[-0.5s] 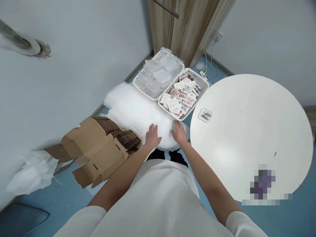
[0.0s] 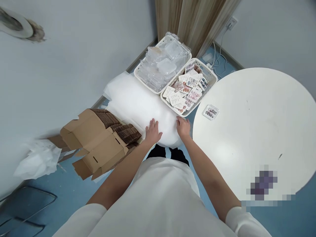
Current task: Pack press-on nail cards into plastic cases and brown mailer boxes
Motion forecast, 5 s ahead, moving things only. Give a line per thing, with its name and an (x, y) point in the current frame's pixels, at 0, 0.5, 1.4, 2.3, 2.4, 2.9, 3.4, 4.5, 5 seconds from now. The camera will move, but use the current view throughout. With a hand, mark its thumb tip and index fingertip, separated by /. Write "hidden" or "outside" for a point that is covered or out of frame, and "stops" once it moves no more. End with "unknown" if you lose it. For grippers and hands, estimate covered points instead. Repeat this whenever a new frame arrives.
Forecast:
white foam wrapping sheet: (142, 109) (148, 117) (157, 124) (224, 149) (229, 155) (224, 157) (222, 155) (229, 148) (230, 147)
left hand: (161, 133)/(159, 122) (164, 122)/(166, 122) (157, 111)/(154, 107) (214, 141)/(194, 123) (226, 145)/(208, 124) (231, 163)/(218, 147) (231, 147)/(223, 136) (225, 165)/(227, 152) (226, 165)/(230, 151)
right hand: (179, 121)/(177, 118) (170, 127)/(166, 127) (191, 129)/(183, 126) (279, 175)/(272, 164) (284, 183)/(277, 171) (250, 187)/(245, 180) (246, 188)/(242, 181) (254, 152)/(262, 147) (293, 146)/(275, 136)

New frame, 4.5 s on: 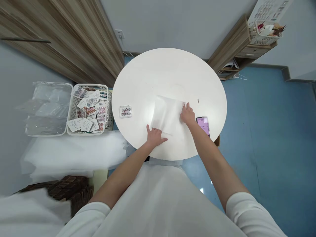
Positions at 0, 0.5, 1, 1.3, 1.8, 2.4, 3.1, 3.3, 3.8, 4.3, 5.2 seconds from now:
white foam wrapping sheet: (166, 124) (163, 123) (168, 123) (166, 112) (170, 111) (166, 113) stops
clear plastic case with press-on nails: (125, 112) (125, 112) (125, 112) (125, 112) (125, 112) (125, 112) (125, 112) (125, 112) (125, 112) (129, 117) (165, 140)
left hand: (168, 139)/(165, 129) (168, 139)/(165, 126) (172, 114)/(169, 117) (170, 80)/(171, 76) (160, 133)/(161, 121) (160, 145)/(162, 130) (157, 141)/(156, 126) (151, 135)/(146, 122) (127, 118)/(125, 106) (132, 123)/(128, 111) (165, 147)/(163, 132)
right hand: (180, 113)/(183, 104) (183, 93)/(175, 94) (177, 132)/(178, 131) (173, 128)/(173, 122) (172, 140)/(172, 128) (175, 153)/(174, 141) (174, 142)/(172, 135) (170, 135)/(170, 127) (173, 133)/(171, 128) (173, 135)/(170, 130) (177, 151)/(174, 145)

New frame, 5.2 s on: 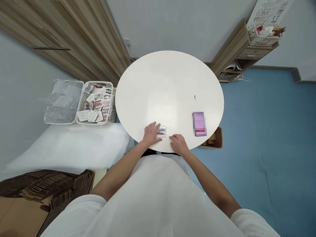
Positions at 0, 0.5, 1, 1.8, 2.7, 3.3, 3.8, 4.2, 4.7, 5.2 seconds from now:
white foam wrapping sheet: (164, 111) (162, 115) (166, 117) (165, 114) (165, 120) (165, 115) (165, 114) (165, 114) (165, 121) (165, 122)
left hand: (161, 140)/(160, 126) (156, 150)/(155, 141) (153, 145)/(154, 145) (157, 144)/(161, 140) (156, 153)/(158, 147) (158, 140)/(157, 139) (157, 134)/(157, 129) (157, 142)/(159, 134) (154, 149)/(157, 141) (156, 146)/(158, 143)
right hand: (172, 143)/(169, 138) (168, 145)/(167, 146) (167, 152)/(168, 146) (171, 137)/(172, 139) (162, 153)/(162, 147) (163, 139)/(164, 137) (165, 132)/(165, 129) (163, 144)/(163, 137) (163, 150)/(162, 144) (163, 148)/(163, 144)

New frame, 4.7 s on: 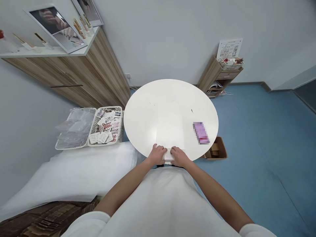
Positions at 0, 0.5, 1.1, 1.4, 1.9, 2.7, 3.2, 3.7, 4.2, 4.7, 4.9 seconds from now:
white foam wrapping sheet: (170, 135) (170, 135) (170, 132) (170, 132) (169, 140) (167, 135) (167, 136) (169, 143) (169, 138) (168, 137) (170, 141)
left hand: (164, 162)/(166, 153) (166, 158)/(167, 155) (160, 147)/(159, 140) (165, 155)/(168, 146) (166, 163)/(167, 156) (164, 145)/(163, 142) (166, 154)/(167, 146) (167, 161)/(167, 157) (162, 145)/(162, 142) (166, 152)/(168, 143) (168, 154)/(170, 144)
right hand: (173, 162)/(171, 156) (173, 158)/(172, 155) (176, 144)/(174, 140) (170, 154)/(171, 148) (172, 163)/(171, 156) (172, 143)/(170, 141) (173, 153)/(170, 147) (172, 162)/(171, 156) (174, 144)/(172, 140) (173, 153)/(171, 147) (175, 153)/(173, 148)

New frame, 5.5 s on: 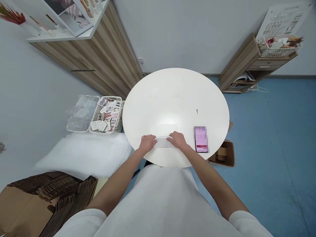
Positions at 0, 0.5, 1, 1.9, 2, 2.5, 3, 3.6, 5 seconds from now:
left hand: (157, 141)/(156, 140) (161, 148)/(165, 139) (164, 152)/(166, 141) (164, 152)/(166, 142) (164, 153)/(166, 142) (156, 143)/(146, 144) (160, 144)/(158, 140) (162, 150)/(160, 140) (158, 153)/(164, 144)
right hand: (167, 138)/(169, 138) (176, 144)/(183, 137) (174, 137)/(177, 132) (170, 142)/(168, 134) (167, 147)/(165, 138) (166, 149)/(164, 138) (165, 150)/(162, 139) (164, 139)/(164, 139) (165, 152)/(162, 143)

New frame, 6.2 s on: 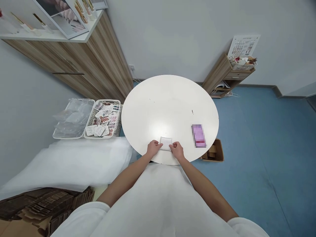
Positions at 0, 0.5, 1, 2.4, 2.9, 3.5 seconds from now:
white foam wrapping sheet: (166, 144) (166, 143) (166, 143) (128, 113) stops
left hand: (162, 144)/(159, 144) (162, 145)/(161, 141) (161, 149)/(159, 143) (127, 123)/(126, 116) (129, 123)/(125, 116) (130, 126)/(126, 118)
right hand: (171, 145)/(173, 144) (170, 147)/(169, 143) (171, 151)/(169, 143) (133, 117)/(132, 115) (132, 119)/(133, 114) (137, 127)/(139, 120)

